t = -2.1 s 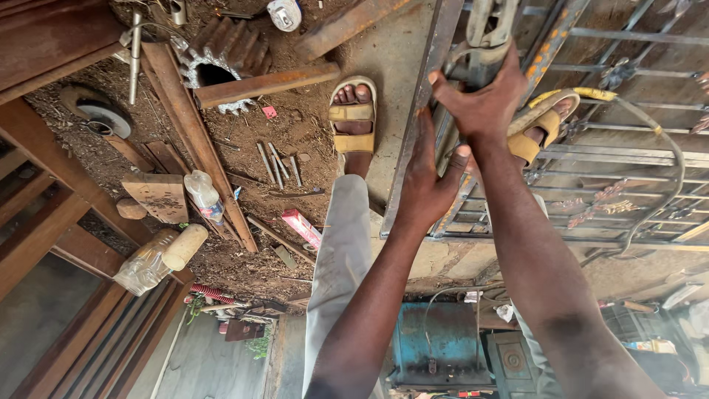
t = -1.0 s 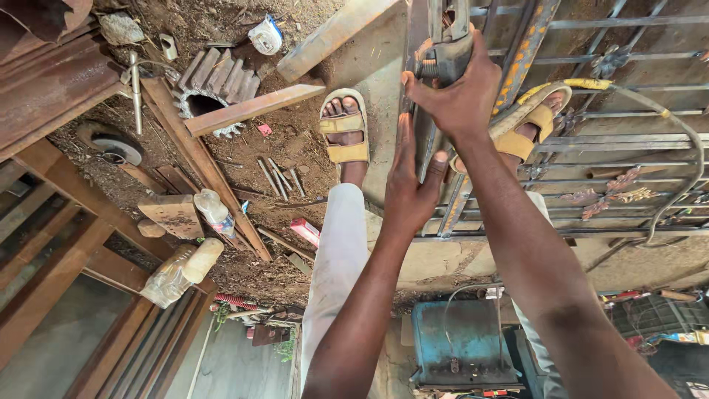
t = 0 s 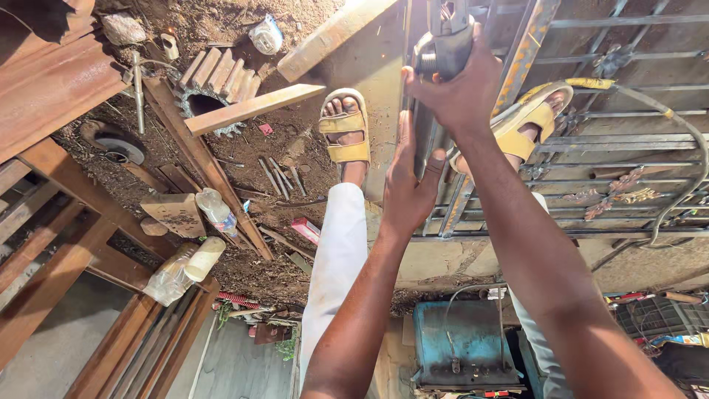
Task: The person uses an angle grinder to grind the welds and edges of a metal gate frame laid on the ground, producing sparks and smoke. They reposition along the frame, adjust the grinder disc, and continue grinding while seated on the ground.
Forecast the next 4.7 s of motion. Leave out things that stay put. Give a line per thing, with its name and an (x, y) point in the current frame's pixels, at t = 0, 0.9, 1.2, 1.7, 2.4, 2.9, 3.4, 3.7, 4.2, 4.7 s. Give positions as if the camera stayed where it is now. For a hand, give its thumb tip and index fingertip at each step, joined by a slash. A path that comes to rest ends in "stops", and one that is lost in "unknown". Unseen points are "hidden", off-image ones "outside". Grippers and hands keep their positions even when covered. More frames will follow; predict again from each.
dark grey handheld tool (welding electrode holder) with cable: (451, 38) (450, 31) (448, 29) (446, 31) (446, 29) (452, 27) (451, 20) stops
right hand: (407, 70)/(460, 19) (403, 64)/(443, 25) (403, 64)/(441, 30) (402, 66)/(444, 24) (401, 63)/(465, 10) (404, 60)/(441, 32) (402, 53)/(453, 7) (405, 54)/(445, 16) (403, 51)/(448, 9) (401, 51)/(443, 16)

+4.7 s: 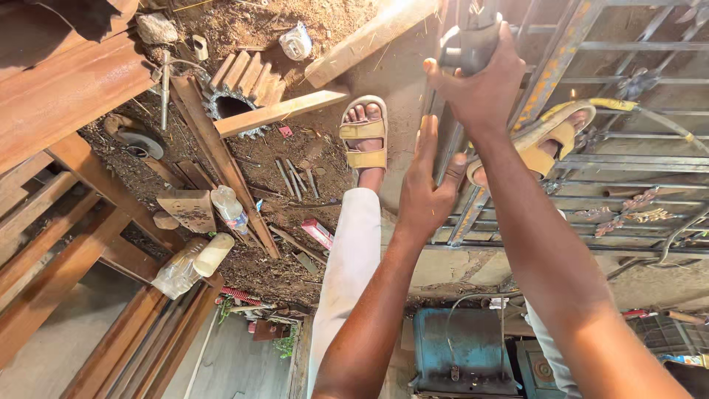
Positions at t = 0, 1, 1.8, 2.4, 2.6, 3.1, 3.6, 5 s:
dark grey handheld tool (welding electrode holder) with cable: (479, 33) (465, 34) (463, 37) (468, 31) (468, 31) (467, 30) (467, 28) (467, 22)
right hand: (428, 64)/(472, 33) (417, 63)/(471, 31) (419, 65)/(467, 26) (424, 58)/(460, 27) (423, 58)/(459, 29) (419, 57)/(467, 21) (420, 54)/(475, 18) (420, 47)/(466, 14)

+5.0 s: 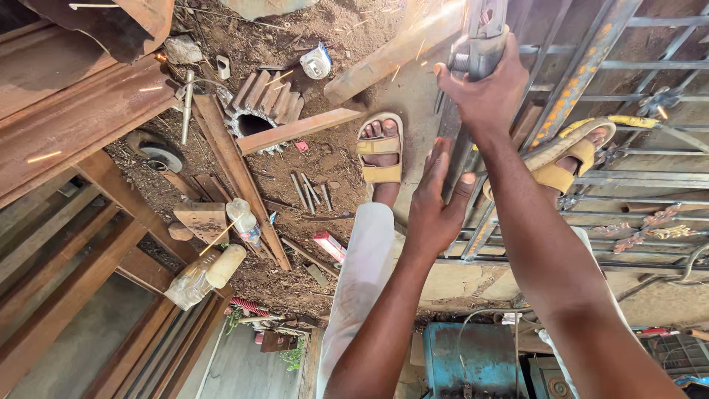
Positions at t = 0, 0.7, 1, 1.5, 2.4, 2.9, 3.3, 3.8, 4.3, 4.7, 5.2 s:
dark grey handheld tool (welding electrode holder) with cable: (485, 42) (484, 41) (485, 38) (484, 38) (483, 36) (482, 35) (484, 31) (508, 35) (491, 38) (502, 25) (502, 28)
right hand: (439, 66)/(485, 35) (436, 63)/(481, 31) (438, 60)/(482, 28) (438, 59)/(481, 29) (442, 59)/(479, 20) (440, 56)/(486, 28) (443, 53)/(481, 20) (459, 67)/(497, 28) (444, 58)/(486, 31) (457, 48)/(496, 20) (462, 43)/(507, 6)

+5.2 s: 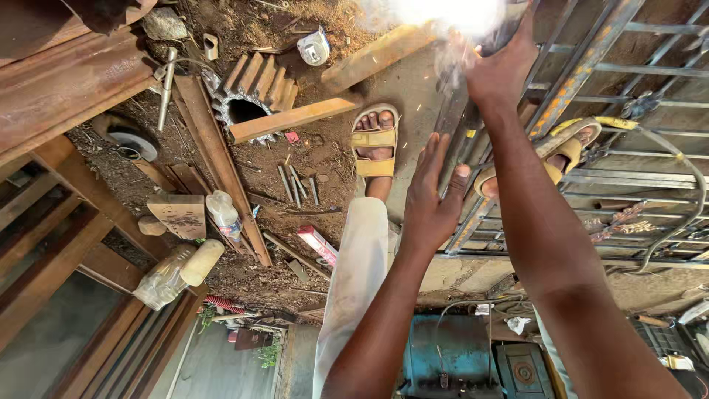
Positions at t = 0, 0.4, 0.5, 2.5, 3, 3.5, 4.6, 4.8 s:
dark grey handheld tool (welding electrode holder) with cable: (501, 24) hidden hidden hidden hidden hidden (469, 34) (463, 37)
right hand: (460, 37)/(506, 3) (459, 57)/(498, 20) (461, 55)/(499, 17) unknown

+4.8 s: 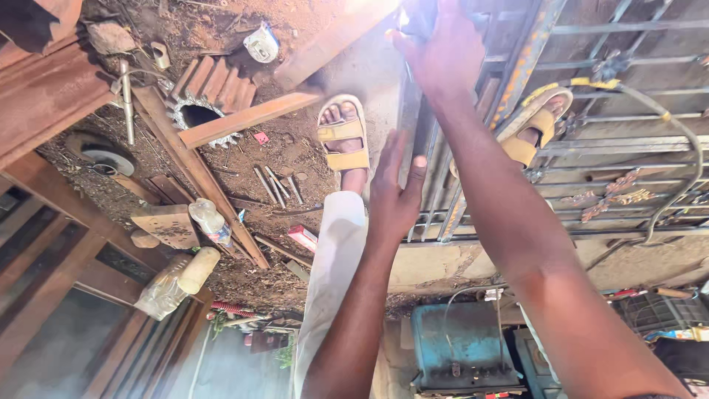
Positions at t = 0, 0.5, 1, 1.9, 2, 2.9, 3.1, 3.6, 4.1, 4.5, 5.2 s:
dark grey handheld tool (welding electrode holder) with cable: (419, 16) (416, 13) (416, 12) (415, 9) (414, 10) (407, 4) outside outside outside stops
right hand: (393, 38)/(436, 6) (390, 39)/(436, 4) (390, 38)/outside (389, 27)/(430, 6) (388, 44)/(431, 36) (398, 18)/outside (401, 16)/outside (408, 7)/outside (411, 4)/outside (413, 5)/outside (419, 2)/outside

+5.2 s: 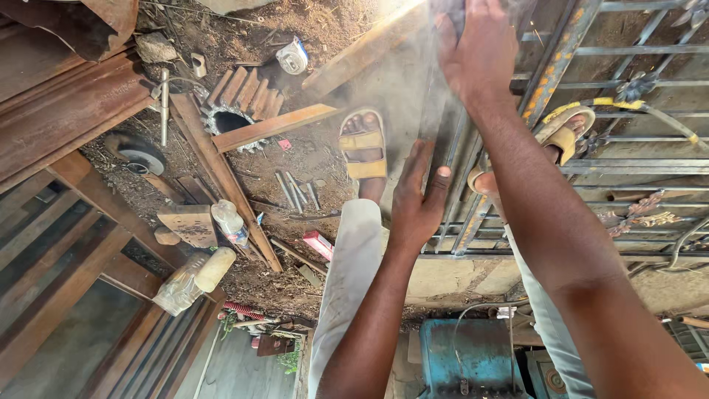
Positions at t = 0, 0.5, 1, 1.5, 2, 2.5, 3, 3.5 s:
dark grey handheld tool (welding electrode holder) with cable: (450, 11) (442, 19) (435, 99) outside outside outside outside outside
left hand: (446, 169)/(428, 143) (438, 167)/(405, 140) (432, 167)/(434, 150) (486, 188)/(482, 147) (466, 193)/(461, 168) (405, 216)/(397, 199) (362, 326)/(355, 318) (450, 336)/(444, 330)
right hand: (444, 21)/(465, 9) (429, 46)/(441, 14) (421, 145)/(454, 88) outside unknown

